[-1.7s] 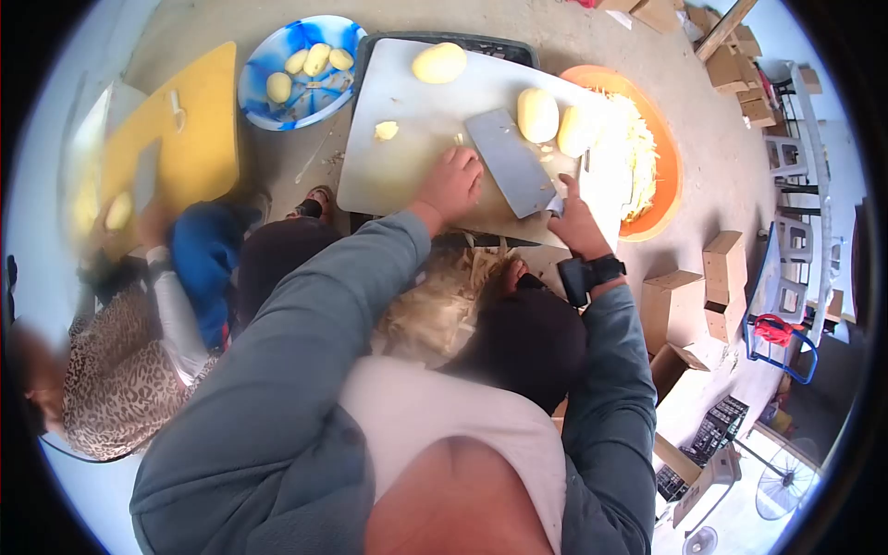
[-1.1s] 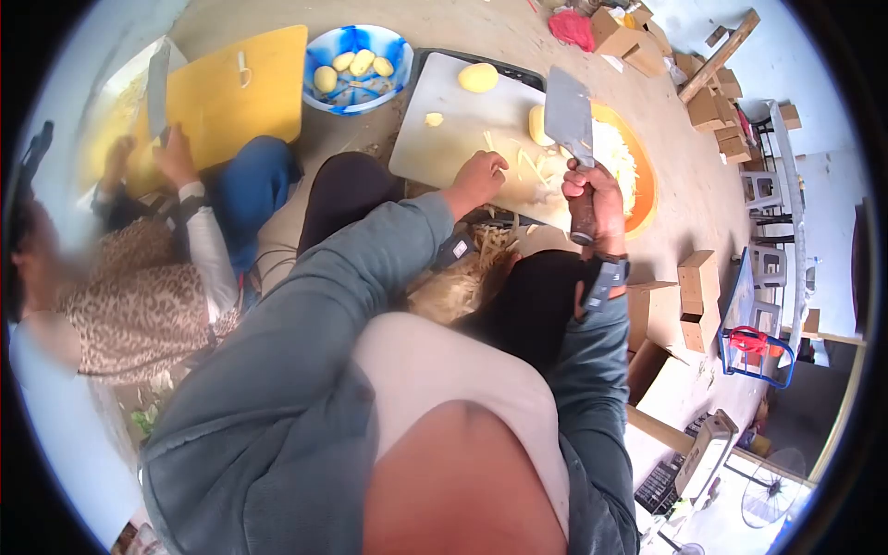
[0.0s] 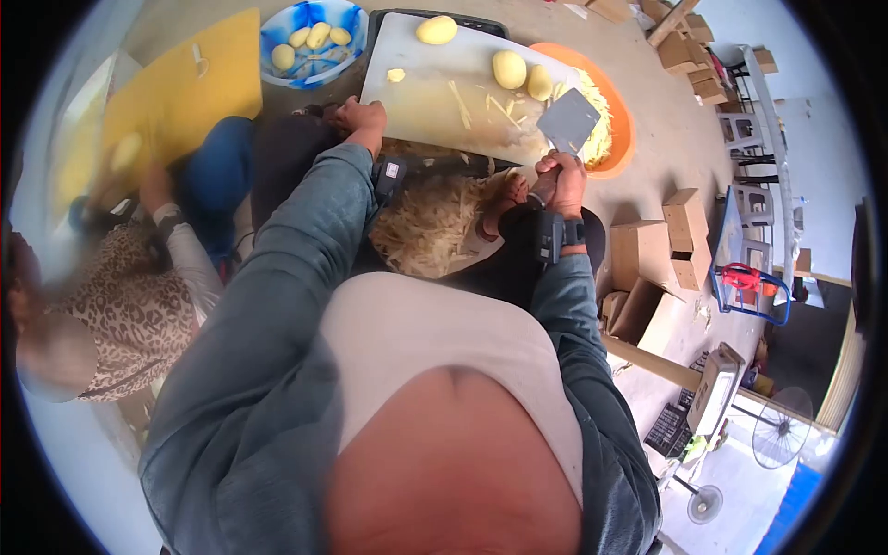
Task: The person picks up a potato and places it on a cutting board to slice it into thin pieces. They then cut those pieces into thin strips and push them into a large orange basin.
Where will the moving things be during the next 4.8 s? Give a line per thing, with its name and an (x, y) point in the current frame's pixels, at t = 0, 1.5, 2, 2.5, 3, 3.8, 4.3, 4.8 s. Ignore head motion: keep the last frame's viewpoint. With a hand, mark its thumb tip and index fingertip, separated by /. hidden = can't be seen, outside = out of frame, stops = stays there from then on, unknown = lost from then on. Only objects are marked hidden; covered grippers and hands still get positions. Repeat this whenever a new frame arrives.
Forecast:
steel cleaver: (568, 123) (498, 120) (484, 138) (471, 98) (480, 117) (477, 115) (465, 105) (452, 105)
white cutting board: (469, 92) (454, 108) (439, 136) (460, 114) stops
peeled potato: (436, 31) (436, 31) (436, 31) (436, 31) (436, 31) (430, 39) (432, 93) (437, 117)
left hand: (375, 104)/(354, 99) (358, 134)/(346, 148) (357, 135)/(347, 139) (442, 144)/(442, 144) (442, 144)/(436, 132) (433, 59)/(425, 30) (445, 104)/(418, 82) (448, 131)/(423, 106)
right hand: (555, 154)/(559, 148) (501, 136)/(498, 141) (490, 146)/(489, 151) (481, 162)/(475, 144) (484, 164)/(494, 155) (478, 167)/(485, 157) (479, 157)/(481, 149) (464, 159)/(470, 149)

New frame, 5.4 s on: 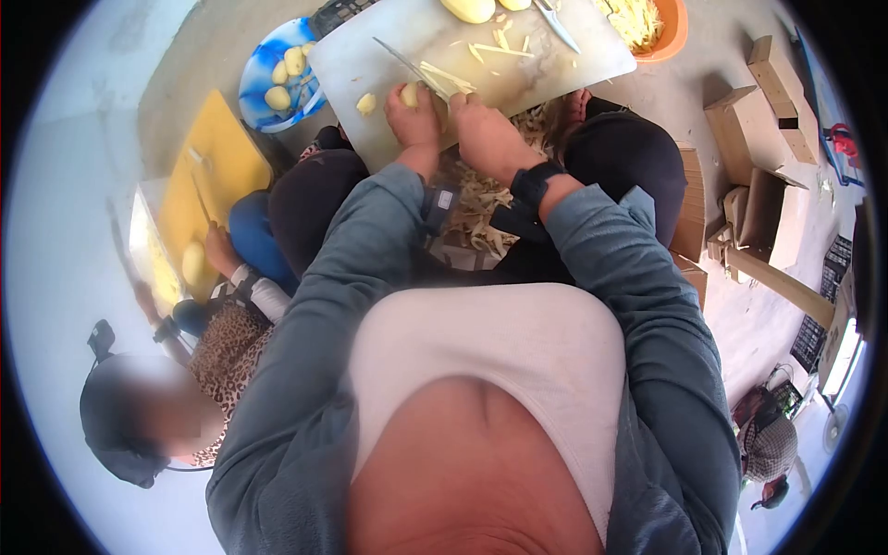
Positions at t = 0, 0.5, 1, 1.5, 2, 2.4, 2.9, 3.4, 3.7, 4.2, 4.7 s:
steel cleaver: (413, 71) (416, 78) (426, 74) (430, 72) (428, 82) (428, 75) (426, 67) (424, 69) (424, 78) (425, 73) (423, 67)
right hand: (467, 129)/(464, 113) (471, 147)/(468, 131) (470, 148)/(471, 129) (473, 132)/(470, 117) (486, 160)/(483, 141) (480, 154)/(476, 133) (464, 130)/(465, 119) (459, 123)/(460, 117) (478, 152)/(475, 134) (471, 152)/(471, 133) (465, 138)/(466, 123)

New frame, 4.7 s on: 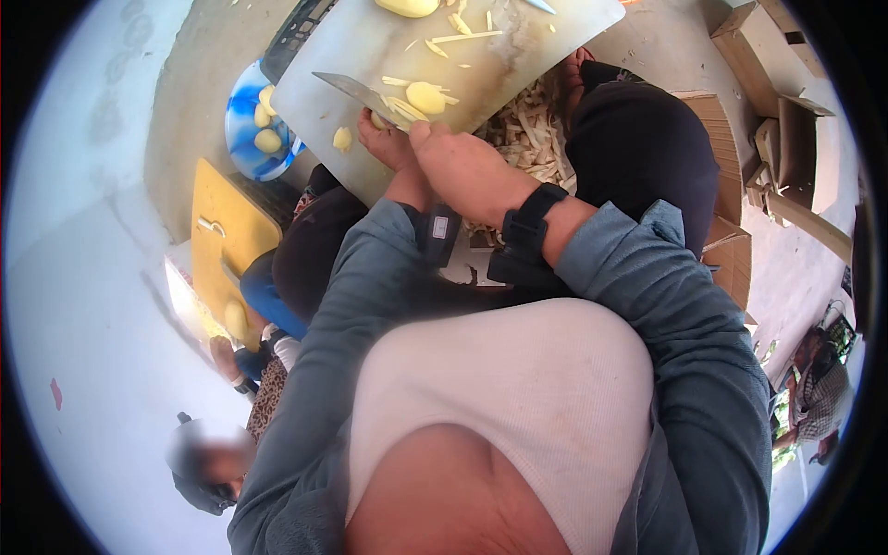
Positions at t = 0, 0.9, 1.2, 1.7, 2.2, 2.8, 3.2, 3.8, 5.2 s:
steel cleaver: (364, 97) (356, 104) (358, 110) (358, 102) (355, 96) (367, 92) (346, 101) (354, 106) (342, 106)
right hand: (437, 161)/(433, 143) (436, 168)/(432, 152) (445, 181)/(436, 160) (432, 167)/(429, 151) (423, 158)/(421, 139) (420, 137)/(421, 129) (428, 162)/(421, 142) (436, 176)/(429, 156) (425, 164)/(423, 150)

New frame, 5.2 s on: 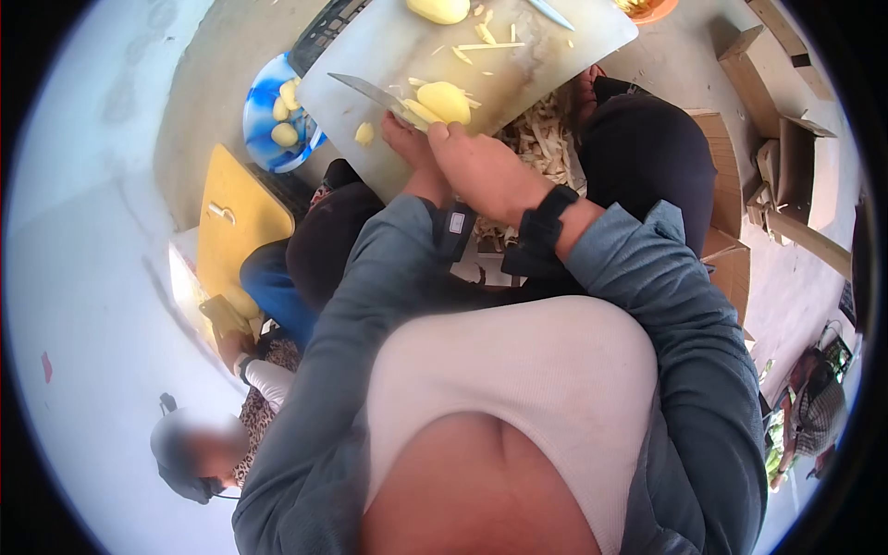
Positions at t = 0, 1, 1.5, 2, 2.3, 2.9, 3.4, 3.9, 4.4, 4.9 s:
left hand: (401, 101)/(404, 98) (403, 107)/(414, 95) (394, 113)/(396, 106) (399, 105)/(394, 101) (407, 109)/(414, 99) (449, 156)/(456, 147) (410, 120)/(412, 110) (392, 110)/(392, 108) (380, 119)/(413, 92) (400, 124)/(422, 106)
right hand: (453, 160)/(451, 146) (454, 165)/(446, 142) (442, 146)/(441, 135) (452, 156)/(446, 137) (458, 173)/(454, 154) (455, 170)/(451, 153) (448, 163)/(441, 142) (439, 142)/(441, 134) (454, 173)/(450, 156) (446, 170)/(441, 153)

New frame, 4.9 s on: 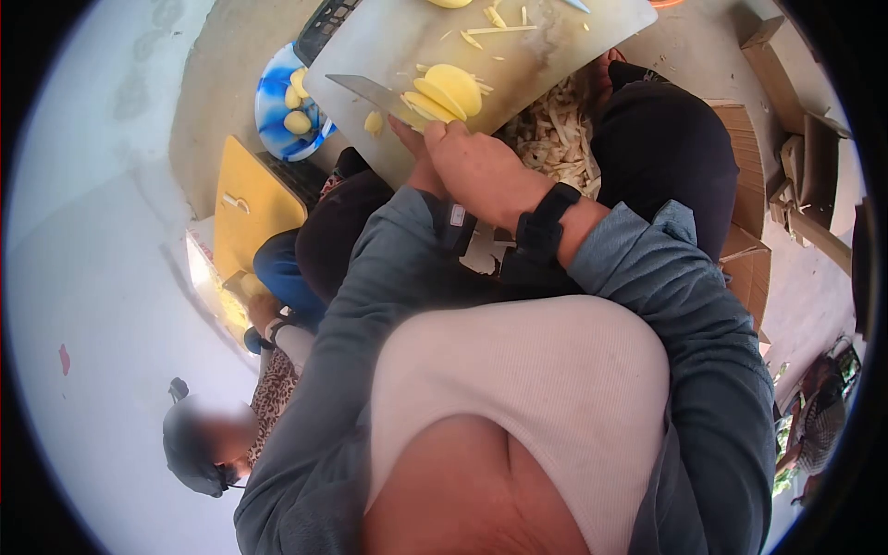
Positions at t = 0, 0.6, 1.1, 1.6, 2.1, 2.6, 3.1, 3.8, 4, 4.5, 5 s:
left hand: (409, 113)/(432, 93) (401, 107)/(410, 94) (401, 102)/(399, 98) (395, 102)/(415, 85) (394, 107)/(429, 84) (396, 107)/(428, 88) (397, 104)/(408, 98) (401, 104)/(413, 91) (387, 108)/(416, 80) (384, 112)/(422, 78) (401, 109)/(447, 96)
right hand: (454, 164)/(448, 146) (449, 153)/(444, 133) (449, 138)/(448, 125) (459, 162)/(452, 143) (456, 165)/(451, 148) (451, 159)/(446, 140) (444, 148)/(443, 133) (456, 156)/(449, 138) (458, 165)/(449, 145) (452, 161)/(446, 145) (449, 157)/(443, 140)

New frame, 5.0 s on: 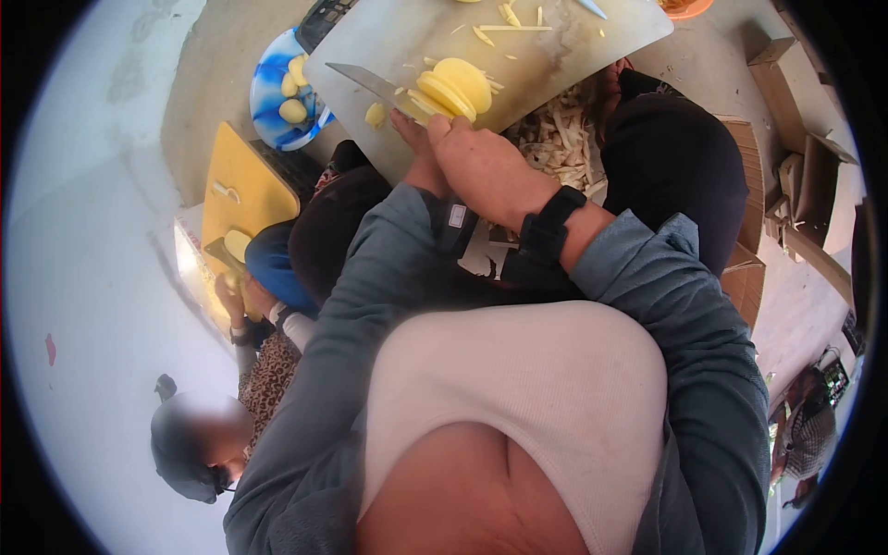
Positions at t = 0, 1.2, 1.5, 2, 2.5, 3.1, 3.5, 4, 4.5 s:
steel cleaver: (377, 87) (394, 85) (399, 86) (392, 97) (380, 108) (380, 101) stops
left hand: (408, 103)/(456, 93) (406, 98)/(405, 90) (419, 112)/(409, 108) (423, 104)/(408, 101) (425, 105)/(408, 101) (428, 105)/(412, 101) (428, 103)/(409, 99) stops
right hand: (458, 157)/(452, 139) (458, 129)/(455, 117) (459, 124)/(457, 114) (456, 135)/(454, 123) (456, 153)/(451, 141) (462, 153)/(452, 135) (464, 155)/(456, 138) (456, 145)/(454, 131) (453, 142)/(451, 129)

